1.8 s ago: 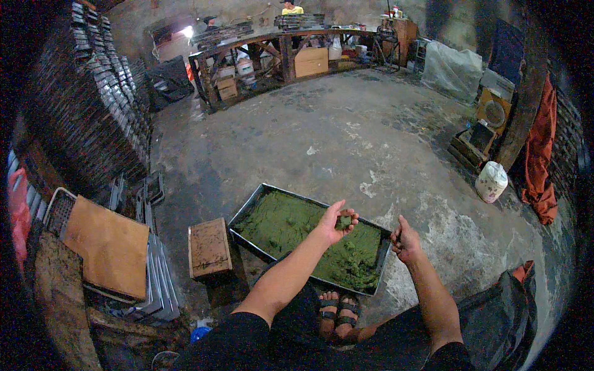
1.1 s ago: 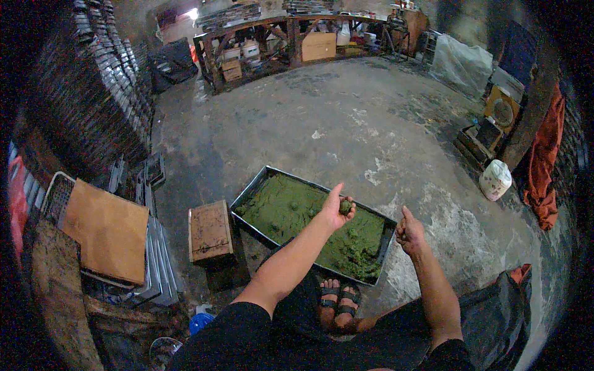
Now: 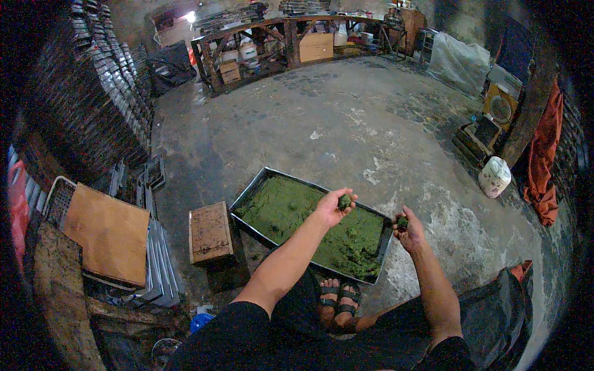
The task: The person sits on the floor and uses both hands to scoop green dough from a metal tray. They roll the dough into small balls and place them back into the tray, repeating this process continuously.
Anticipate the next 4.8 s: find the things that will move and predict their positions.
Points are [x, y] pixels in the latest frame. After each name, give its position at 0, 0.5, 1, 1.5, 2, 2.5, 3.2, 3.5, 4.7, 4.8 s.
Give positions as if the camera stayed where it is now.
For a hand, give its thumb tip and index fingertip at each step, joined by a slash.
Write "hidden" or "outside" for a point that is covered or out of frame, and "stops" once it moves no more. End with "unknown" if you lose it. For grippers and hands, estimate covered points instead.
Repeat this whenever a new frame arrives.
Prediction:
green dough ball: [344, 201] [337, 204] [333, 200] [330, 196] [368, 226] [372, 222] [369, 225] [368, 226] [356, 220] [355, 218]
green dough ball: [402, 223] [393, 226] [389, 227] [376, 241] [380, 225] [386, 220] [385, 222] [384, 222] hidden hidden
left hand: [343, 182]/[347, 192] [338, 180]/[340, 194] [335, 177]/[338, 187] [329, 176]/[335, 187] [375, 214]/[376, 215] [378, 213]/[380, 212] [359, 190]/[355, 209] [377, 212]/[378, 218] [365, 200]/[364, 207] [361, 199]/[362, 208]
right hand: [406, 204]/[402, 216] [398, 207]/[395, 219] [391, 213]/[389, 225] [370, 225]/[373, 235] [376, 225]/[382, 209] [380, 221]/[382, 211] [399, 203]/[397, 220] [378, 224]/[383, 216] [406, 203]/[405, 220] [405, 203]/[404, 220]

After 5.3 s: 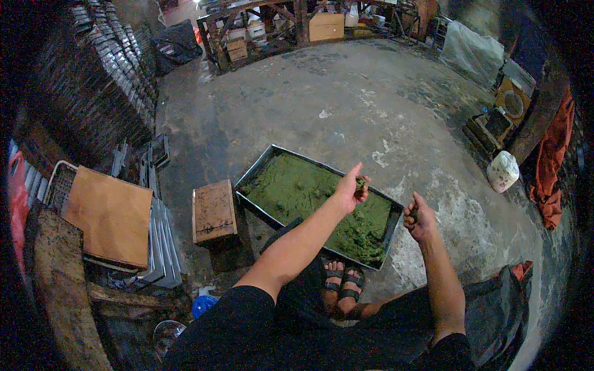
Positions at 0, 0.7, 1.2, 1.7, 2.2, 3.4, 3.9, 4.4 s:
green dough ball: [412, 214] [412, 210] [408, 207] [402, 211] hidden [407, 215] [406, 214] [389, 210]
left hand: [359, 165]/[366, 179] [365, 173]/[369, 185] [359, 166]/[360, 185] [358, 166]/[359, 183] [347, 156]/[351, 175] [351, 161]/[355, 178] [349, 159]/[344, 179] [361, 180]/[361, 177]
right hand: [416, 191]/[413, 205] [418, 191]/[413, 202] [414, 190]/[409, 200] [407, 193]/[403, 202] [412, 190]/[411, 208] [410, 193]/[406, 208] [407, 194]/[405, 209] [387, 204]/[387, 201]

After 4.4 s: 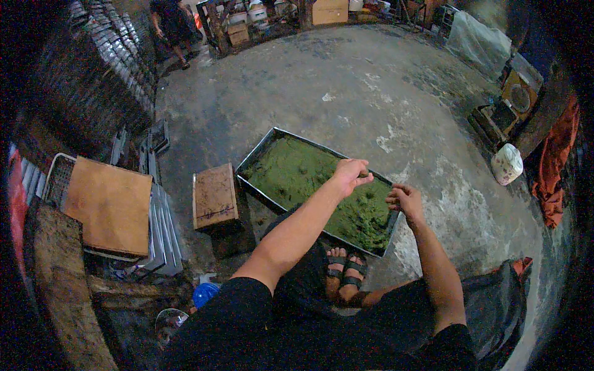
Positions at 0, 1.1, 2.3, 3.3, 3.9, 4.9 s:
green dough ball: [363, 174] [386, 193] [339, 153] hidden hidden [365, 186]
left hand: [368, 166]/[367, 162] [395, 185]/[395, 184] [346, 137]/[350, 147] [358, 141]/[358, 158] [383, 150]/[380, 167] [377, 174]/[374, 184]
right hand: [393, 191]/[393, 189] [393, 193]/[396, 182] [398, 186]/[393, 191] [382, 246]/[386, 242] [396, 221]/[396, 221] [401, 194]/[400, 189]

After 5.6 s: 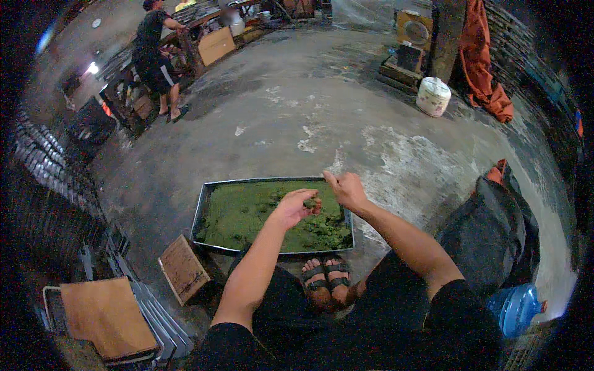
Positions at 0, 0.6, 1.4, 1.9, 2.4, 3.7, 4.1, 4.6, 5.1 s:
green dough ball: [310, 202] [312, 202] [307, 199] [295, 194] [282, 189] [285, 191] [279, 190] stops
green dough ball: hidden [323, 195] [323, 189] [336, 185] [349, 180] [348, 181] [347, 188] stops
left hand: [312, 189]/[318, 191] [315, 189]/[318, 192] [309, 186]/[311, 188] [279, 170]/[281, 191] [273, 173]/[288, 182] [279, 171]/[292, 185] [271, 168]/[283, 187] [277, 169]/[281, 190] [273, 174]/[283, 189]
right hand: [327, 175]/[336, 186] [320, 200]/[318, 186] [324, 190]/[323, 186] [336, 169]/[340, 187] [344, 164]/[342, 179] [344, 167]/[341, 178] [341, 168]/[342, 182] [340, 170]/[344, 190] [347, 166]/[347, 181]

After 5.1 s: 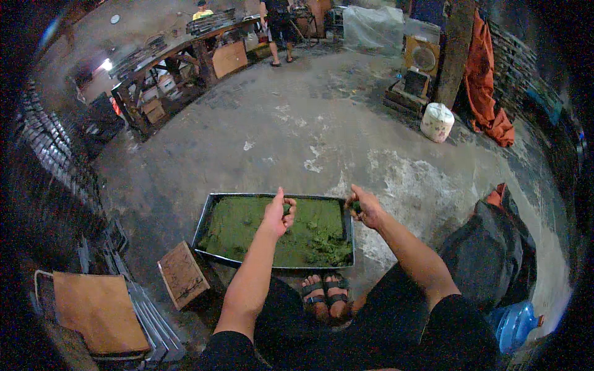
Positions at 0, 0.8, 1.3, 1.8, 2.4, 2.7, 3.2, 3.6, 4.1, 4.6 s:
green dough ball: [287, 209] [277, 204] [266, 219] hidden hidden hidden hidden hidden hidden hidden
green dough ball: [356, 207] [359, 211] [337, 225] hidden hidden hidden hidden hidden hidden hidden
large green dough lump: hidden hidden hidden hidden hidden [344, 248] [343, 233] [343, 206] [347, 193] [337, 201]
left hand: [282, 189]/[291, 204] [277, 189]/[278, 198] [271, 213]/[265, 219] [282, 222]/[276, 216] [292, 228]/[286, 221] [293, 229]/[285, 225] [301, 212]/[293, 201] [308, 204]/[299, 195] [303, 205]/[294, 193] [299, 212]/[291, 201]
right hand: [353, 186]/[352, 200] [352, 198]/[356, 208] [328, 223]/[340, 228] [321, 233]/[321, 227] [349, 255]/[340, 248] [350, 250]/[343, 243] [336, 221]/[335, 223] [333, 189]/[333, 196] [346, 180]/[341, 185] [329, 200]/[329, 190]

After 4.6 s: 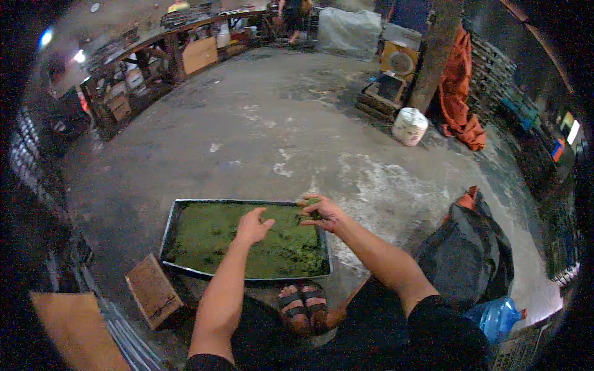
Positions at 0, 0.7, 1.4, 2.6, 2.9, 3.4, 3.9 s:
large green dough lump: [313, 210] [313, 220] [320, 218] [314, 214] [313, 220] [312, 223] [317, 222]
left hand: [272, 222]/[263, 211] [261, 224]/[255, 219] [279, 226]/[272, 217] [280, 234]/[273, 224] stops
right hand: [305, 209]/[304, 198] [302, 206]/[307, 211] [312, 200]/[313, 209] [307, 220]/[306, 211] [307, 210]/[308, 211] [304, 207]/[302, 214] [308, 204]/[309, 215]

